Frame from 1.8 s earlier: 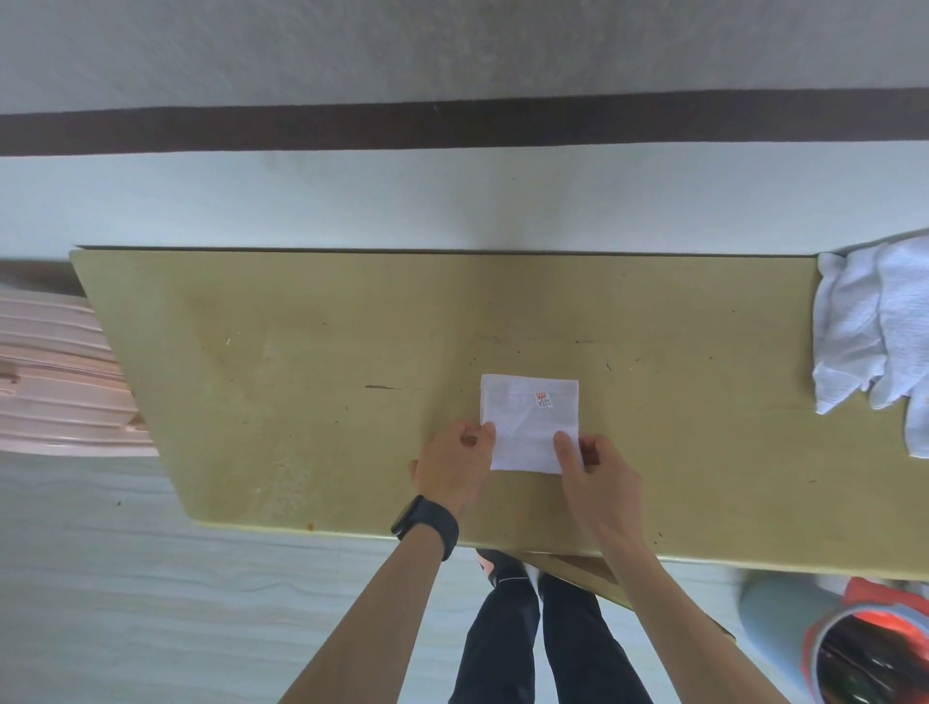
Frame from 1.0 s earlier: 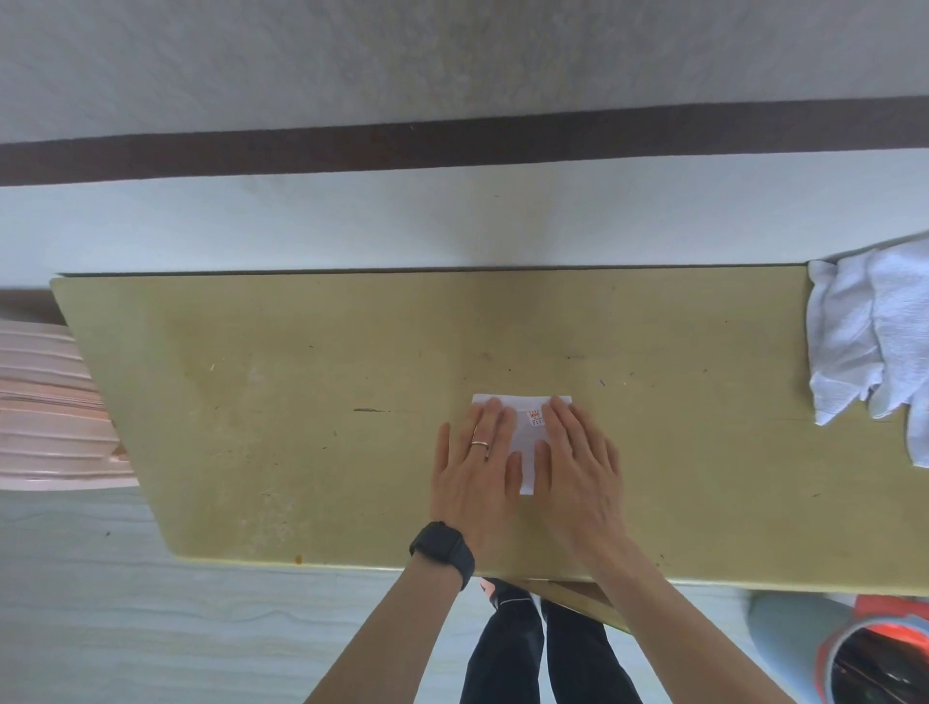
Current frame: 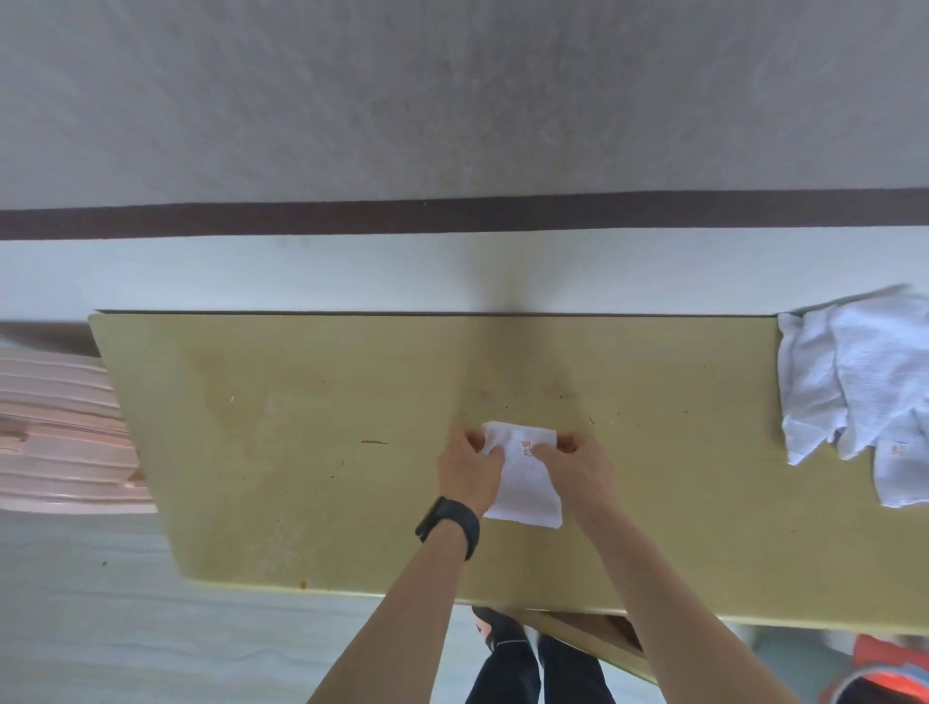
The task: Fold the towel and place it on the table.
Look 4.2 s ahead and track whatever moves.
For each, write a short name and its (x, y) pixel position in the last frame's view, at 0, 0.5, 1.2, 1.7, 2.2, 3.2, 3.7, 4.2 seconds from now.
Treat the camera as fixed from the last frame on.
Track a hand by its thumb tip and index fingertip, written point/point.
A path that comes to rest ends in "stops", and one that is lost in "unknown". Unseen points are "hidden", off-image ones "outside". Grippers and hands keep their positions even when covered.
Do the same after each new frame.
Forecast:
small white towel: (523, 475) (526, 444) hidden hidden hidden hidden hidden hidden
left hand: (499, 446)/(483, 441) (446, 376)/(459, 354) unknown
right hand: (538, 444)/(549, 442) (608, 364)/(605, 359) unknown

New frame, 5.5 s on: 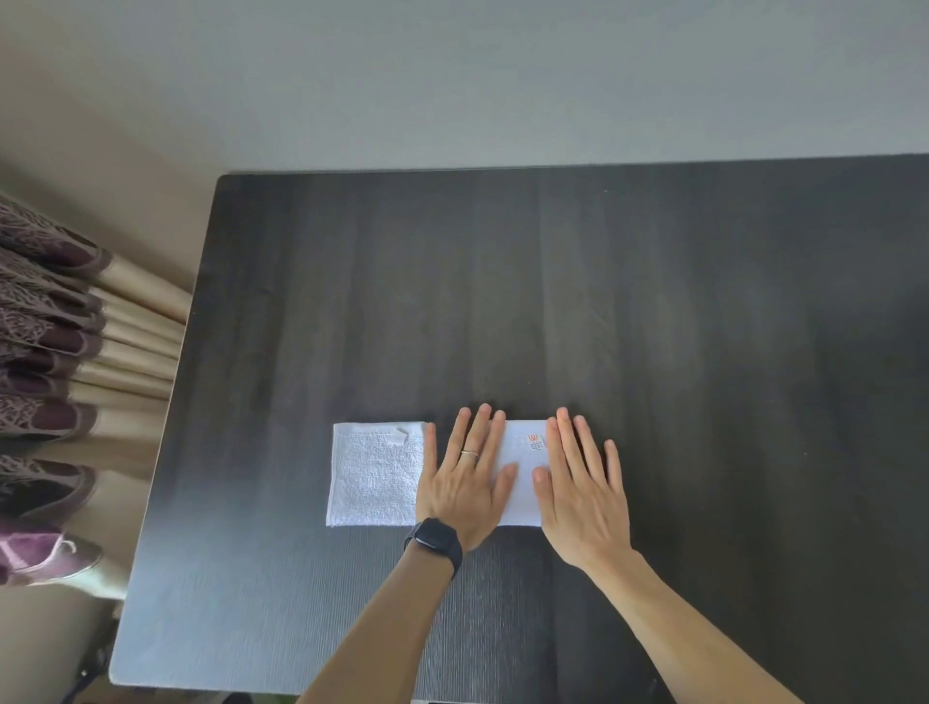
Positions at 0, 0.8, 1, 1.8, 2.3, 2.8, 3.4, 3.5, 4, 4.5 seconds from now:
small white towel: (523, 470) (622, 552) (622, 552) hidden hidden hidden hidden hidden hidden hidden
left hand: (508, 463)/(491, 415) outside unknown
right hand: (547, 468)/(561, 424) outside unknown

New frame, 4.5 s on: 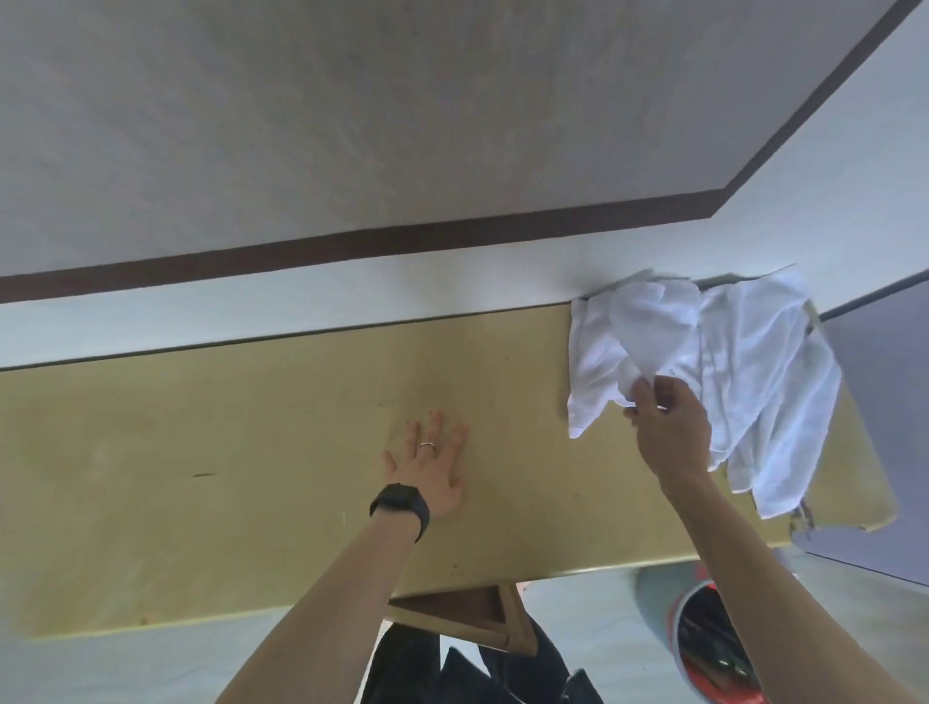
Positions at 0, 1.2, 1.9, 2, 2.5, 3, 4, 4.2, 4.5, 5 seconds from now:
small white towel: (653, 328) (339, 551) (322, 411) (319, 391) (354, 505) (355, 519) (368, 506) (363, 503) (365, 497) (353, 456)
left hand: (459, 475)/(461, 422) (235, 579)/(247, 562) (168, 391)/(188, 387) (150, 402)/(180, 400) (265, 602)/(268, 602) (254, 528)/(269, 519) (277, 473)/(279, 466) (270, 466)/(272, 461) (265, 463)/(276, 458) (265, 505)/(275, 510)
right hand: (642, 381)/(637, 391) (368, 571)/(366, 562) (421, 402)/(417, 387) (416, 402)/(412, 390) (442, 585)/(434, 580) (428, 527)/(427, 523) (438, 471)/(439, 468) (434, 469)/(434, 471) (432, 461)/(427, 451) (356, 369)/(350, 360)

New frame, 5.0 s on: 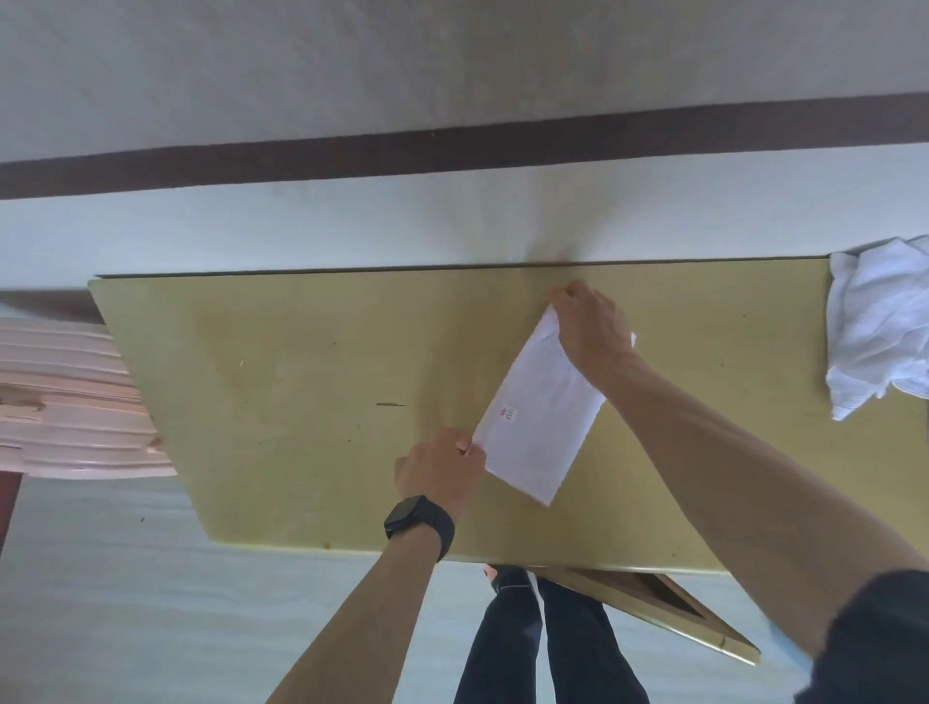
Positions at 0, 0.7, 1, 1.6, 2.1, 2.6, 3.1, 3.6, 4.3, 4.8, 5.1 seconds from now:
small white towel: (546, 408) (550, 426) (548, 466) (549, 430) (546, 422) (551, 419) (547, 420) (553, 428) (562, 453) hidden hidden
left hand: (466, 447)/(473, 454) (502, 552)/(496, 508) (484, 552)/(501, 552) (523, 408)/(519, 398) (511, 375)/(511, 370) (519, 405)/(509, 379) (530, 427)/(522, 375) (514, 392)/(498, 387) (486, 427)/(480, 408) unknown
right hand: (571, 309)/(558, 299) (560, 566)/(572, 525) (591, 577)/(582, 565) (596, 414)/(594, 421) (596, 381)/(591, 390) (592, 399)/(603, 389) (566, 428)/(591, 384) (580, 402)/(595, 398) (673, 416)/(672, 395) unknown

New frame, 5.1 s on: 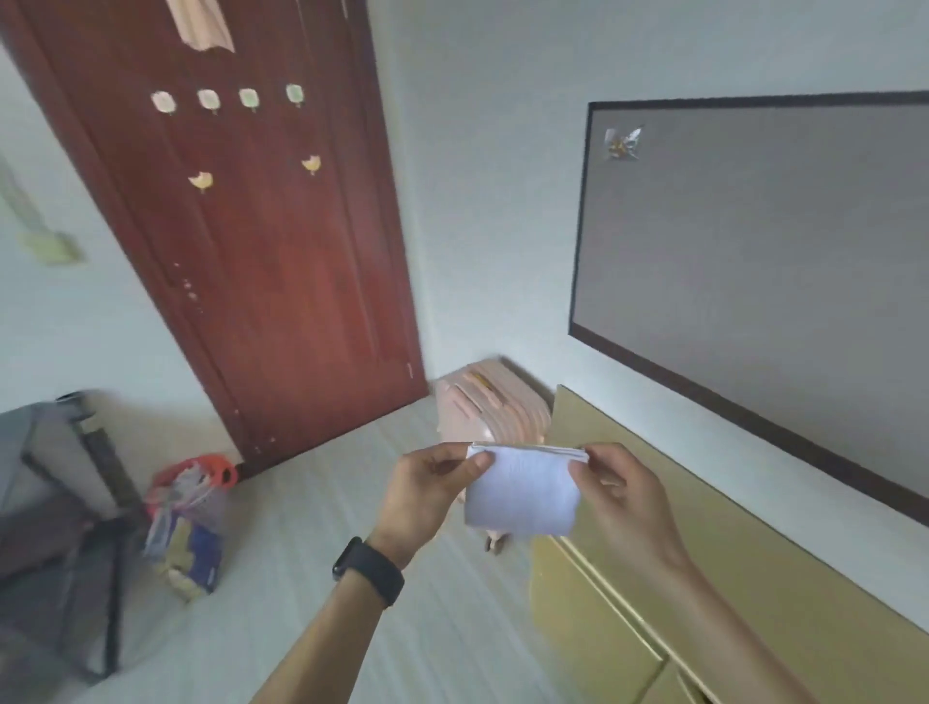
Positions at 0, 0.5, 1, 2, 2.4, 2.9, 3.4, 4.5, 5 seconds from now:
small white towel: (523, 489) outside outside outside outside outside outside outside outside
left hand: (489, 460)/(496, 464) outside outside outside outside outside outside outside outside
right hand: (575, 470)/(574, 463) outside outside outside outside outside outside outside outside

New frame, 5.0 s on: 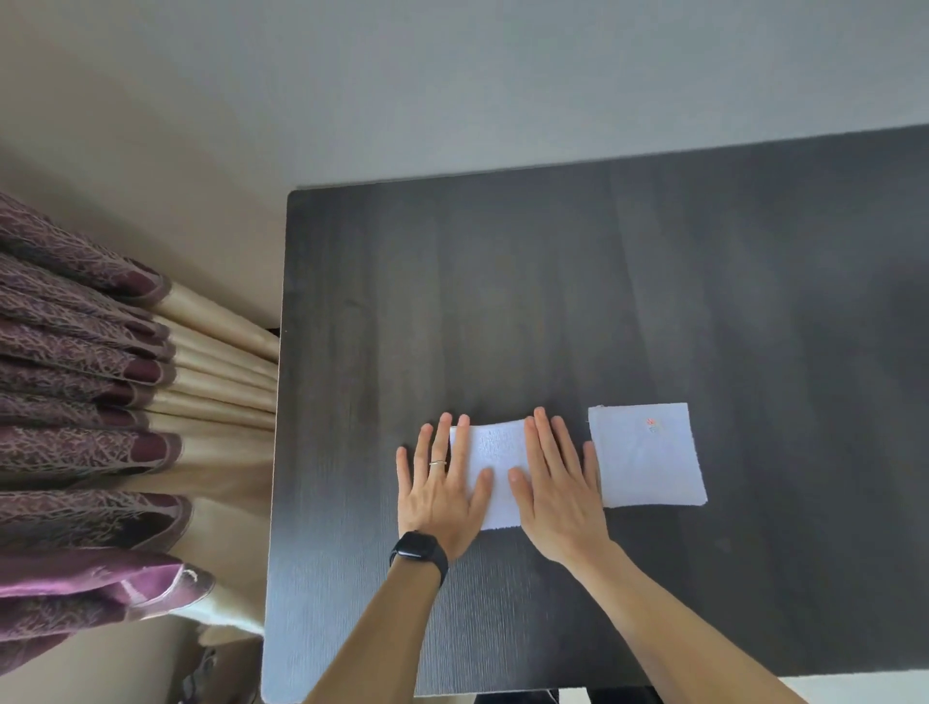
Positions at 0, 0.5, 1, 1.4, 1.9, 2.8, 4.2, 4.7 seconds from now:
small white towel: (496, 472) (534, 519) hidden hidden hidden hidden hidden hidden
left hand: (483, 468)/(455, 420) (709, 499)/(709, 424) unknown
right hand: (522, 465)/(536, 421) outside unknown

